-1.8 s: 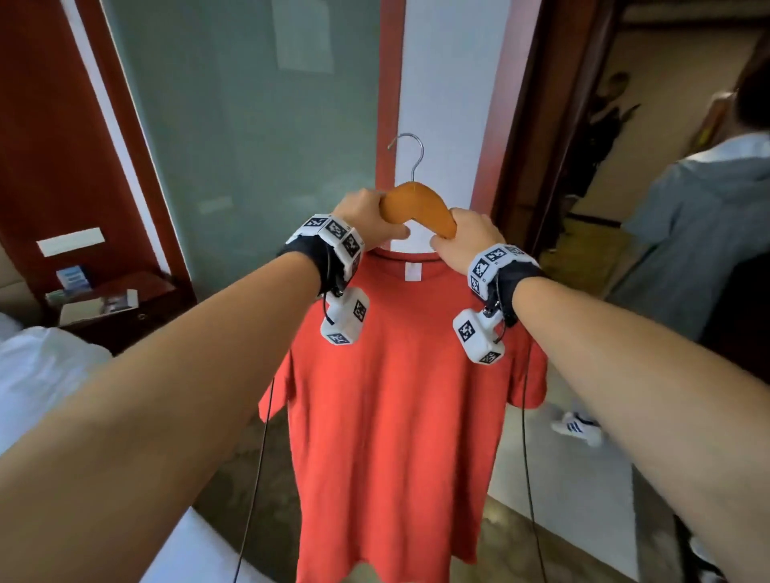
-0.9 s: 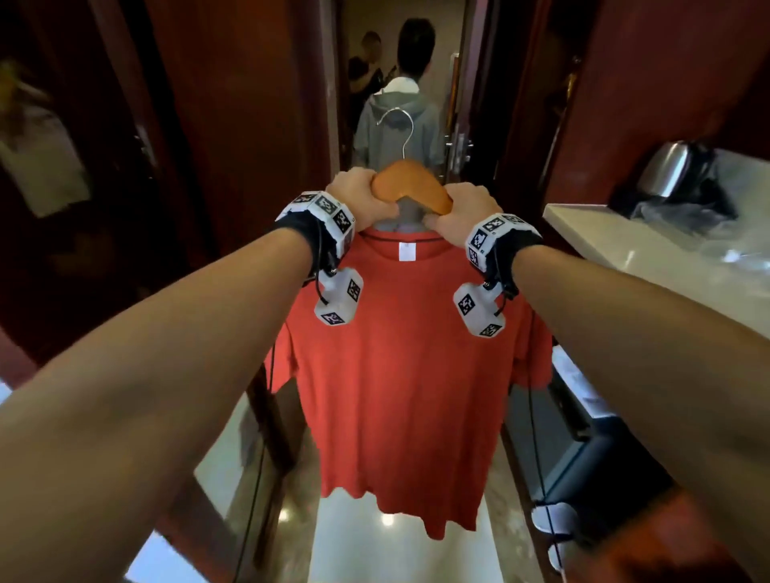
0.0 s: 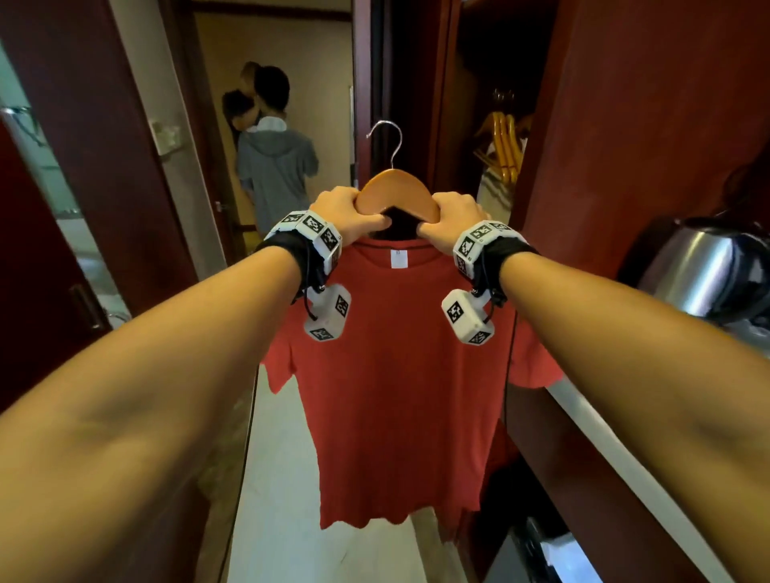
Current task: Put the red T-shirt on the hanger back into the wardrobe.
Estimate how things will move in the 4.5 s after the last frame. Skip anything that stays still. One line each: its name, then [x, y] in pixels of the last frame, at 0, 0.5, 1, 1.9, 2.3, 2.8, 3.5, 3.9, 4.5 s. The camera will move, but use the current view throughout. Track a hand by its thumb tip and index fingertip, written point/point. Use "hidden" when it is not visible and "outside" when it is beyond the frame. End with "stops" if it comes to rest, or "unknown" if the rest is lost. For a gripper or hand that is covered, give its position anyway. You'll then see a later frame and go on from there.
red T-shirt on a wooden hanger: [397, 361] [400, 263] [445, 231] [533, 239] [543, 244] [548, 236] [522, 217] [508, 203] [505, 198]
left hand: [390, 217]/[369, 222] [406, 165]/[392, 164] [444, 151]/[432, 153] [525, 144]/[527, 147] [528, 159]/[530, 161] [522, 162]/[516, 165] [516, 136]/[512, 139] [507, 101]/[509, 98] [506, 103]/[503, 93]
right hand: [419, 225]/[430, 226] [428, 179]/[434, 179] [458, 155]/[466, 157] [559, 159]/[567, 157] [568, 167]/[574, 162] [565, 165]/[573, 160] [532, 140]/[549, 137] [528, 122]/[544, 114] [520, 123]/[534, 116]

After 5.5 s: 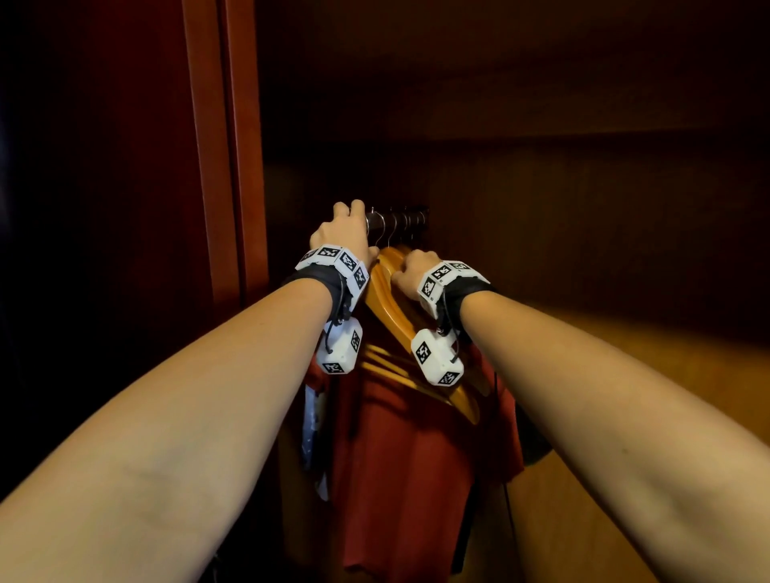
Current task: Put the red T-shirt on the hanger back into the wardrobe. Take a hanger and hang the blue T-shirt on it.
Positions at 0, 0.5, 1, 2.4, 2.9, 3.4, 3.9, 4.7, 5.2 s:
red T-shirt on a wooden hanger: [409, 439] [397, 452] [397, 452] [397, 452] [397, 452] hidden hidden hidden hidden
wooden hanger: [392, 279] [387, 275] [390, 275] [548, 348] hidden hidden hidden hidden hidden
left hand: [375, 249]/[355, 213] [372, 249]/[353, 212] [370, 249]/[353, 212] [559, 315]/[552, 294] unknown
right hand: [394, 272]/[406, 278] [382, 290]/[402, 283] [392, 270]/[407, 272] [570, 311]/[612, 324] unknown

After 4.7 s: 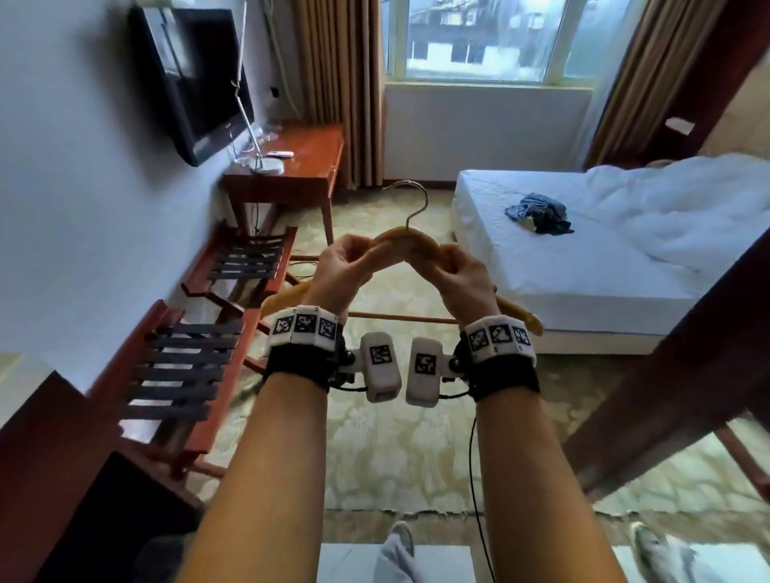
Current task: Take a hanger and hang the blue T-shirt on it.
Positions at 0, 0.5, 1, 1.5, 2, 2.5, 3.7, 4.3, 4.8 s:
wooden hanger: [404, 258] [407, 154] [429, 117] [484, 102] [527, 90] [551, 101] [581, 168] [580, 198] [571, 203]
left hand: [393, 246]/[378, 247] [400, 146]/[390, 153] [424, 111]/[419, 116] [481, 94]/[476, 100] [525, 87]/[520, 90] [553, 92]/[548, 97] [574, 164]/[571, 167] [560, 199]/[561, 204] [557, 203]/[547, 205]
right hand: [409, 256]/[421, 261] [409, 148]/[413, 153] [431, 110]/[436, 119] [483, 97]/[489, 106] [528, 84]/[531, 92] [550, 102]/[553, 107] [580, 170]/[581, 172] [576, 198]/[579, 200] [564, 202]/[567, 204]

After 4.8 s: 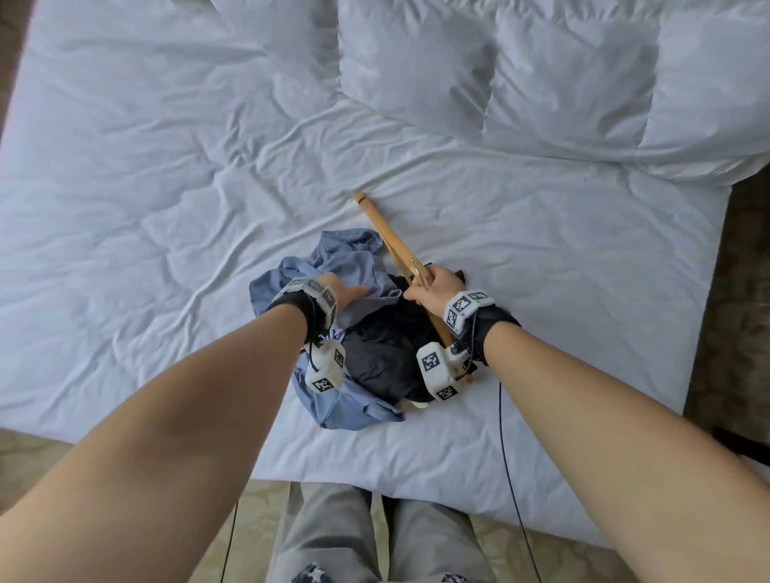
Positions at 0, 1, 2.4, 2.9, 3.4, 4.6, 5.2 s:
wooden hanger: [411, 272] [403, 198] hidden hidden hidden hidden hidden
blue T-shirt: [337, 319] [331, 355] hidden hidden hidden hidden hidden
left hand: [367, 286]/[341, 301] [378, 193]/[384, 191] unknown
right hand: [402, 295]/[413, 290] [368, 245]/[392, 235] unknown

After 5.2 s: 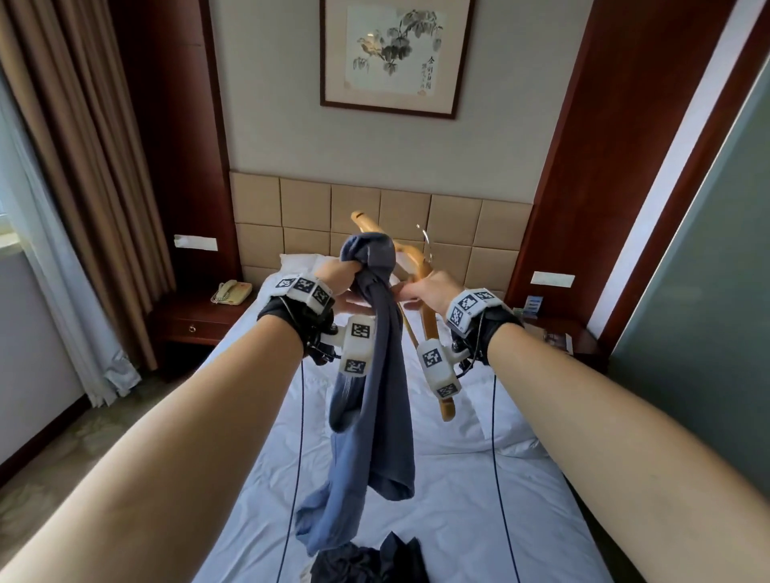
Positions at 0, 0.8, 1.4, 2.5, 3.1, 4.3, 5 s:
wooden hanger: [415, 267] [393, 334] [393, 356] [432, 365] [418, 396] [429, 414] [433, 411]
blue T-shirt: [371, 397] [350, 406] [349, 422] [396, 424] [396, 441] [404, 453] [397, 458]
left hand: [365, 271]/[371, 276] [305, 350]/[314, 356] [328, 455]/[331, 462] [362, 429]/[367, 412] [379, 394]/[381, 384] [385, 409]/[388, 410] [368, 425]/[370, 414]
right hand: [393, 296]/[401, 295] [377, 352]/[385, 353] [376, 365]/[373, 374] [418, 378]/[419, 380] [406, 414]/[411, 409] [425, 436]/[425, 427] [422, 425]/[426, 424]

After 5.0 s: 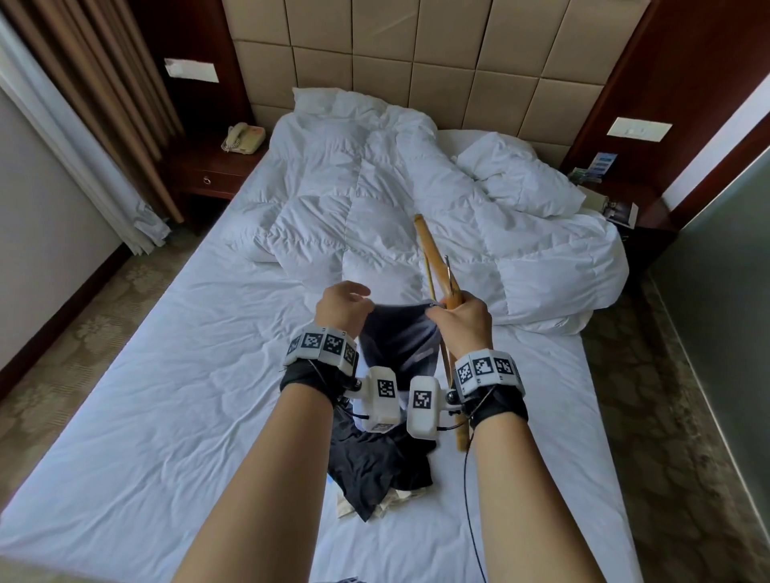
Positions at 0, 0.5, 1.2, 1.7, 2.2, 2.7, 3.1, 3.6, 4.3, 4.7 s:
wooden hanger: [449, 296] [437, 302] [464, 302] [456, 235] [480, 181] [494, 165] [494, 151] [448, 117] [420, 118] [399, 175]
blue T-shirt: [399, 343] [412, 367] [412, 349] [402, 343] [346, 301] [299, 273] [313, 268] [346, 279] [349, 258] [365, 302]
left hand: [369, 305]/[373, 292] [402, 314]/[416, 311] [397, 305]/[376, 315] [371, 225]/[375, 238] [321, 136]/[333, 164] [285, 83]/[294, 94] [312, 82]/[312, 98] [355, 83]/[351, 105] [400, 57]/[394, 91] [437, 139]/[375, 170]
right hand: [433, 310]/[438, 309] [420, 327]/[427, 318] [454, 316]/[457, 313] [444, 249]/[443, 241] [507, 130]/[480, 179] [522, 121]/[500, 168] [517, 93]/[502, 143] [432, 101]/[446, 108] [406, 128]/[408, 126] [386, 175]/[394, 164]

